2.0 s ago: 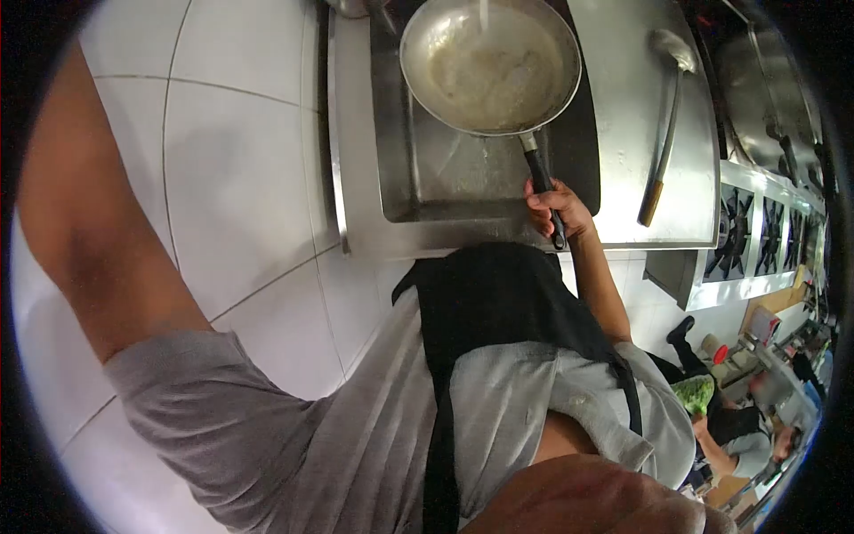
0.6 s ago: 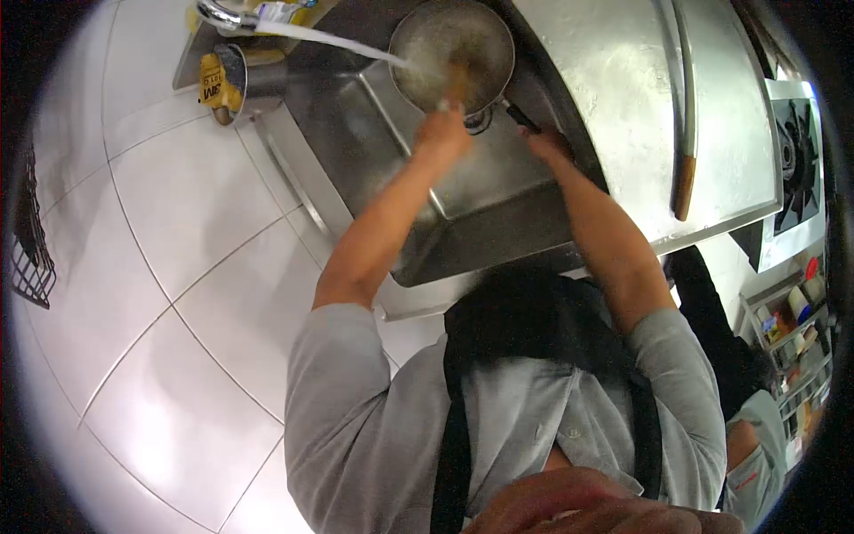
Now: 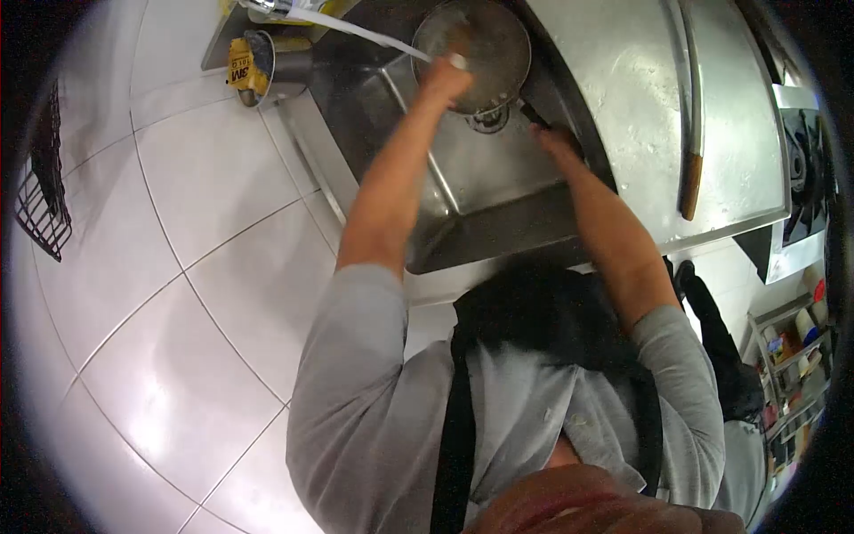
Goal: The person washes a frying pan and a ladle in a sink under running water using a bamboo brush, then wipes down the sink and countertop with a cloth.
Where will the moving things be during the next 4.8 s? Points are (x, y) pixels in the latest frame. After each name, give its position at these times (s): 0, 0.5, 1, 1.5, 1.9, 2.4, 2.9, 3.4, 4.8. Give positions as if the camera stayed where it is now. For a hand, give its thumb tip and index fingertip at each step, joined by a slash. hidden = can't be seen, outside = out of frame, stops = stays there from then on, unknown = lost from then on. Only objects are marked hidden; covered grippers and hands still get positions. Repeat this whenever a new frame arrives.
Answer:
metal frying pan with black handle: (472, 56) (475, 53) (474, 55) (474, 56) (457, 76) (466, 94) (754, 215) hidden (451, 137)
bamboo brush: (458, 48) (491, 103) (454, 46) (506, 86) (154, 325) (61, 296) hidden hidden hidden
left hand: (471, 90)/(461, 73) (484, 126)/(476, 101) (469, 95)/(465, 77) (502, 125)/(491, 93) (201, 411)/(184, 354) unknown
right hand: (527, 127)/(549, 133) (527, 122)/(551, 127) (528, 126)/(552, 130) (529, 130)/(548, 136) (496, 140)/(512, 148) (566, 245)/(583, 217) (637, 395)/(643, 369) (744, 375)/(746, 361) (527, 211)/(531, 227)

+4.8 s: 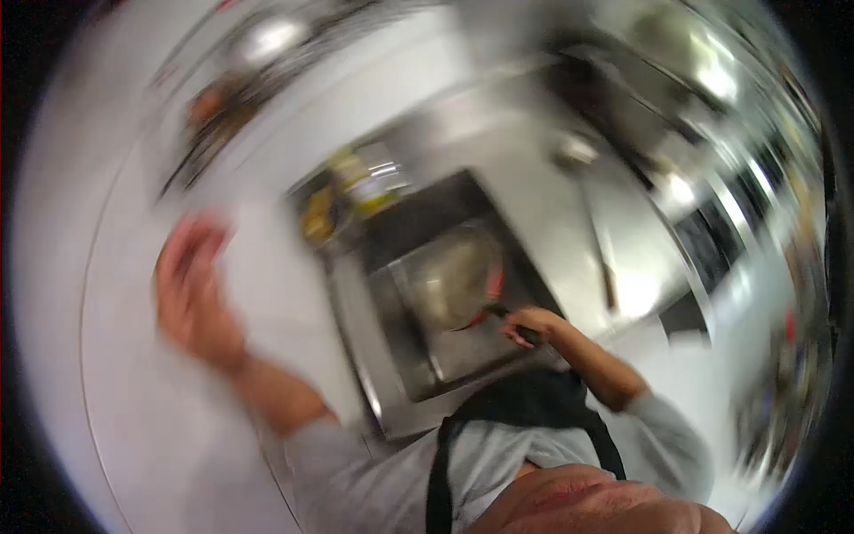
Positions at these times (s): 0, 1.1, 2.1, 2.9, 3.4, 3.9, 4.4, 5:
metal frying pan with black handle: (458, 280) (457, 267) (460, 268) (453, 257) stops
bamboo brush: (213, 101) hidden hidden (451, 285) (469, 277) (445, 244) (427, 264) (424, 266)
left hand: (192, 260)/(191, 224) (129, 103)/(124, 106) (238, 76)/(216, 93) (450, 313)/(436, 299) (463, 296)/(456, 284) (469, 269)/(459, 266) (447, 271)/(443, 274) (442, 270)/(436, 266)
right hand: (504, 324)/(508, 335) (503, 312)/(507, 316) (500, 307)/(511, 322) (496, 302)/(512, 309) (498, 295)/(514, 301) (494, 302)/(512, 309) stops

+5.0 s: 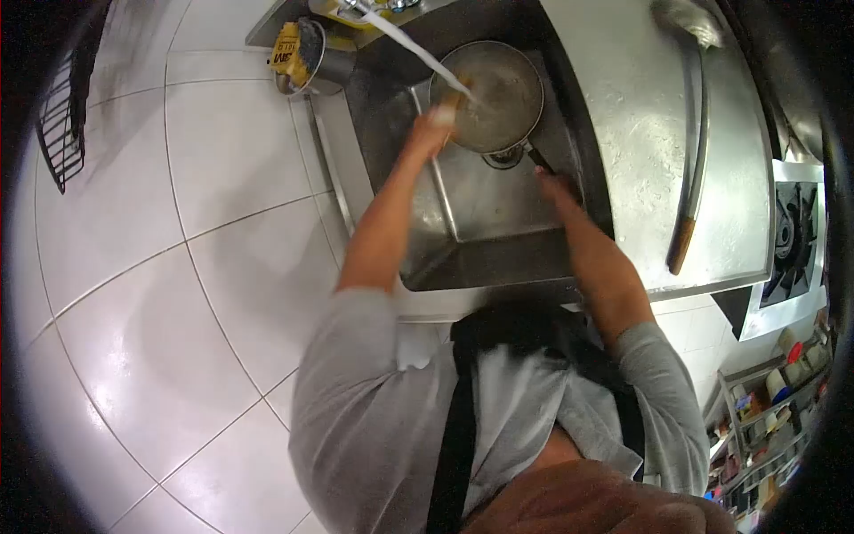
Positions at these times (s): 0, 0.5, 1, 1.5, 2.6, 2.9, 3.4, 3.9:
metal frying pan with black handle: (487, 96) (481, 119) (495, 125) (780, 246) (808, 247) stops
bamboo brush: (448, 105) (240, 226) (125, 139) hidden hidden hidden hidden hidden
metal ladle with wooden handle: (702, 133) (702, 133) (702, 133) (702, 133) (770, 263) (779, 266) (810, 285) (787, 299)
left hand: (470, 123)/(465, 110) (258, 398)/(214, 346) (86, 198)/(86, 173) (399, 37)/(404, 24) (727, 363)/(726, 356) (761, 339)/(760, 332) (816, 352)/(819, 331) unknown
right hand: (535, 166)/(556, 178) (509, 175)/(518, 183) (567, 302)/(577, 283) (663, 430)/(664, 409) (786, 347)/(775, 337) (749, 355)/(742, 358) (780, 351)/(774, 351) (815, 323)/(811, 327)

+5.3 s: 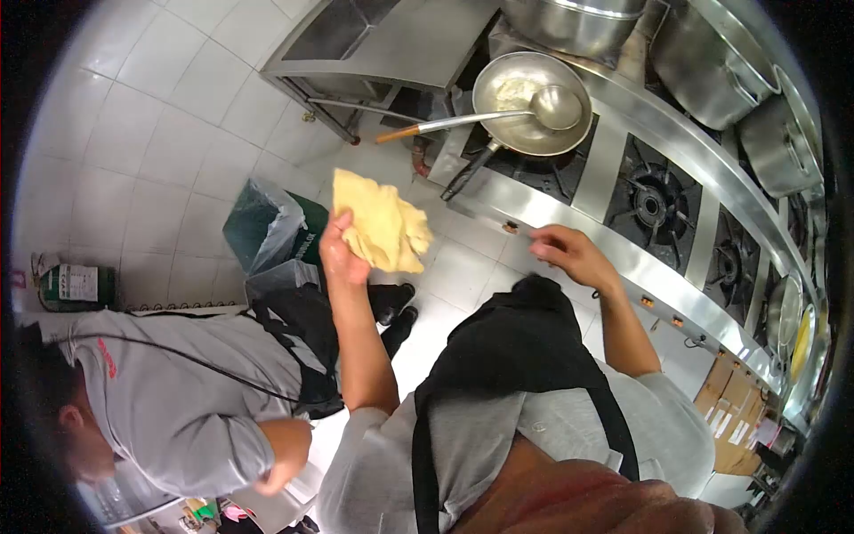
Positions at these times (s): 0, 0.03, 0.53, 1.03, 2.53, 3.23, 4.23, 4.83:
yellow cloth: (382, 222) (371, 211) (431, 69) (352, 55) (526, 21) (465, 34) (438, 26) outside
left hand: (350, 211)/(357, 187) (339, 201)/(345, 178) (380, 45)/(372, 45) (335, 39)/(339, 41) outside (410, 4)/(417, 2) outside outside
right hand: (539, 252)/(532, 239) (541, 250)/(536, 240) (504, 103)/(504, 106) (472, 107)/(483, 115) (343, 101)/(346, 113) (361, 54)/(374, 65) (347, 57)/(355, 64) (335, 46)/(344, 55)

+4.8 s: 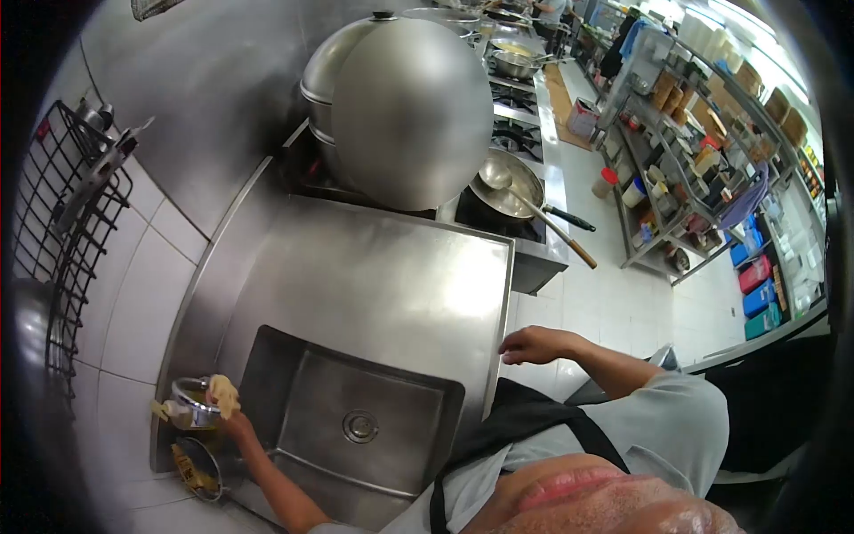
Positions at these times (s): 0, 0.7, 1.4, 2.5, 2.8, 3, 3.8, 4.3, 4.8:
yellow cloth: (223, 394) hidden hidden (442, 372) (459, 374) (457, 383) (511, 374) (488, 308) (369, 236)
left hand: (227, 395)/(215, 385) (231, 412)/(237, 395) (410, 447)/(412, 447) (221, 408)/(204, 395) (402, 416)/(391, 396) (439, 386)/(433, 374) (509, 388)/(490, 371) (451, 300)/(431, 284) (353, 231)/(341, 224)
right hand: (504, 361)/(504, 356) (237, 406)/(239, 391) (406, 445)/(385, 436) (451, 370)/(439, 368) (455, 370)/(452, 368) (460, 365)/(458, 375) (534, 342)/(520, 343) (560, 252)/(554, 245) (581, 390)/(580, 398)

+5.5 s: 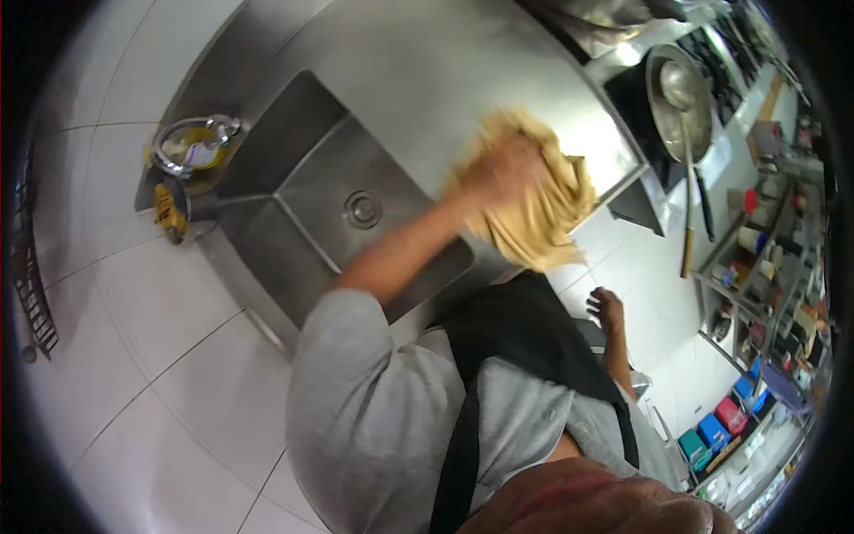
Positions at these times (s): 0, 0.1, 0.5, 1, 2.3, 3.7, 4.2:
yellow cloth: (530, 191) (489, 93) (604, 182) (312, 361) (501, 195) (571, 379) (571, 379)
round metal sink strainer: (362, 208) (362, 208) (362, 208) (362, 208) (367, 207) hidden (575, 475)
left hand: (527, 167)/(529, 158) (486, 64)/(483, 55) (598, 200)/(607, 181) (320, 355)/(301, 345) (357, 207)/(349, 198) (550, 467)/(550, 471) (582, 459)/(585, 457)
right hand: (602, 290)/(596, 290) (606, 311)/(600, 311) (620, 304)/(614, 299) (480, 263)/(481, 249) (507, 218)/(536, 195) (464, 379)/(466, 371) (487, 378)/(481, 370)

